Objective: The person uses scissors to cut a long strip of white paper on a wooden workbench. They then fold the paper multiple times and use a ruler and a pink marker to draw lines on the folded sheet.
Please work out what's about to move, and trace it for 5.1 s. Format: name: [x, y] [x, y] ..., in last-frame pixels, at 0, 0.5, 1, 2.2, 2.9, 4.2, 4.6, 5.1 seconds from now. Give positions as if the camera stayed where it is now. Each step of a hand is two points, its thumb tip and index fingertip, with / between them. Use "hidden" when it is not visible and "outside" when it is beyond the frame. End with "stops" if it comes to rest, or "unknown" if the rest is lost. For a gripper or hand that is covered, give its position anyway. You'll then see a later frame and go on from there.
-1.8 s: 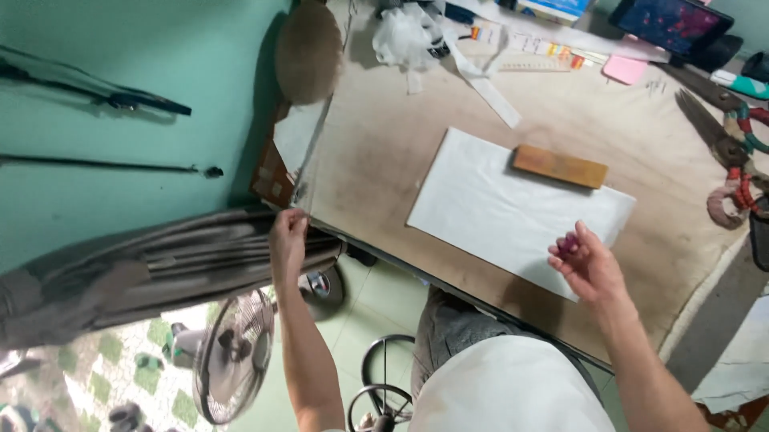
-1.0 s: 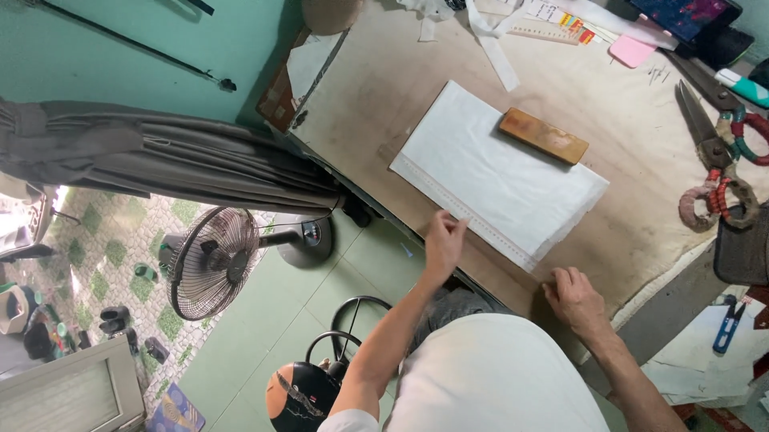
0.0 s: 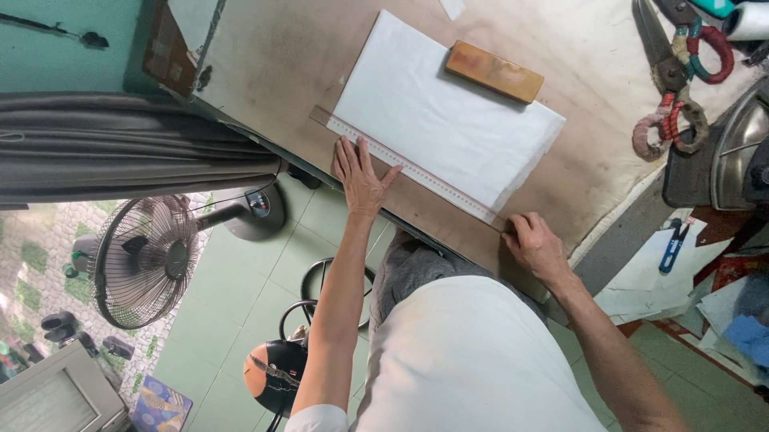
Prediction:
pink chalk marker: hidden hidden hidden hidden [532, 222] [337, 108] [358, 123] [459, 190]
left hand: [405, 168]/[361, 137] [406, 169]/[360, 137] [405, 170]/[359, 137] [406, 170]/[360, 140] [419, 178]/[370, 144] [426, 180]/[366, 140] [427, 183]/[371, 143] [423, 179]/[396, 158]
right hand: [506, 237]/[511, 220] [506, 238]/[509, 222] [504, 237]/[506, 223] [504, 236]/[507, 221] [509, 220]/[524, 207] [332, 114]/[335, 110] [355, 127]/[359, 123] [462, 194]/[462, 188]

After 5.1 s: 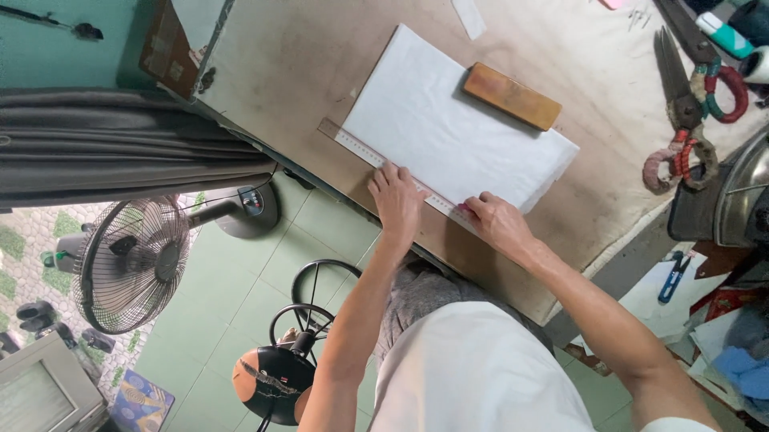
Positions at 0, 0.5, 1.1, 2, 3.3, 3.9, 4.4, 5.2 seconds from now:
clear ruler with red markings: [421, 192] [408, 183] [446, 204] [450, 186] stops
pink chalk marker: [465, 210] [495, 233] [567, 271] [567, 259] [569, 260] [570, 260] [569, 259] [573, 244]
left hand: [429, 196]/[402, 174] [467, 229]/[429, 196] [330, 121]/[305, 110] [411, 151]/[389, 122] [437, 181]/[401, 149] stops
right hand: [468, 215]/[468, 208] [497, 237]/[497, 234] [569, 269]/[564, 270] [568, 261]/[561, 256] [569, 262]/[566, 256] [570, 257]/[567, 255] [568, 256]/[564, 254] [574, 244]/[575, 237]

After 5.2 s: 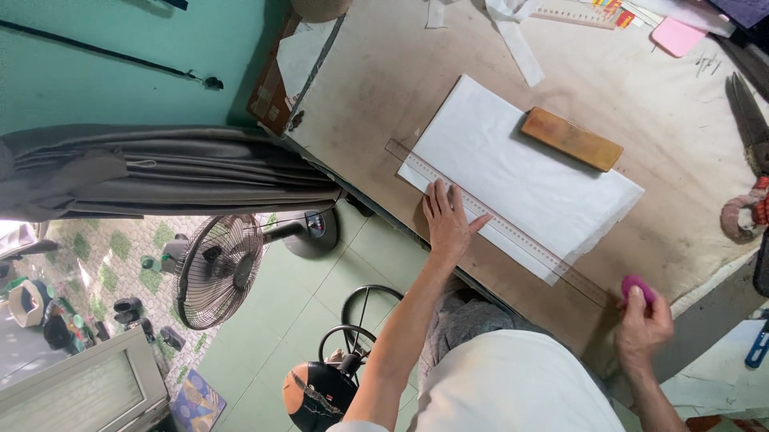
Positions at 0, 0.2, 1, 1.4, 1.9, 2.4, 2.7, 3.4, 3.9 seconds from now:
clear ruler with red markings: [500, 224] [499, 226] [477, 213] [491, 227] [482, 219] [484, 217] [497, 224] [506, 213] [512, 217]
pink chalk marker: [637, 289] [539, 206] [413, 147] [467, 189] [544, 247] [588, 271] [619, 289] [630, 284] [633, 286]
left hand: [492, 215]/[455, 185] [492, 217]/[452, 186] [493, 224]/[449, 186] [490, 227]/[449, 188] [494, 226]/[477, 215] [528, 260]/[496, 227] [505, 231]/[472, 201] [509, 219]/[473, 182] [502, 214]/[462, 176]
right hand: [637, 289]/[639, 283] [537, 203]/[541, 203] [412, 151]/[418, 147] [465, 193]/[469, 191] [550, 256]/[553, 253] [577, 277]/[581, 277] [617, 292]/[612, 293] [634, 284]/[628, 283] [637, 289]/[635, 280]

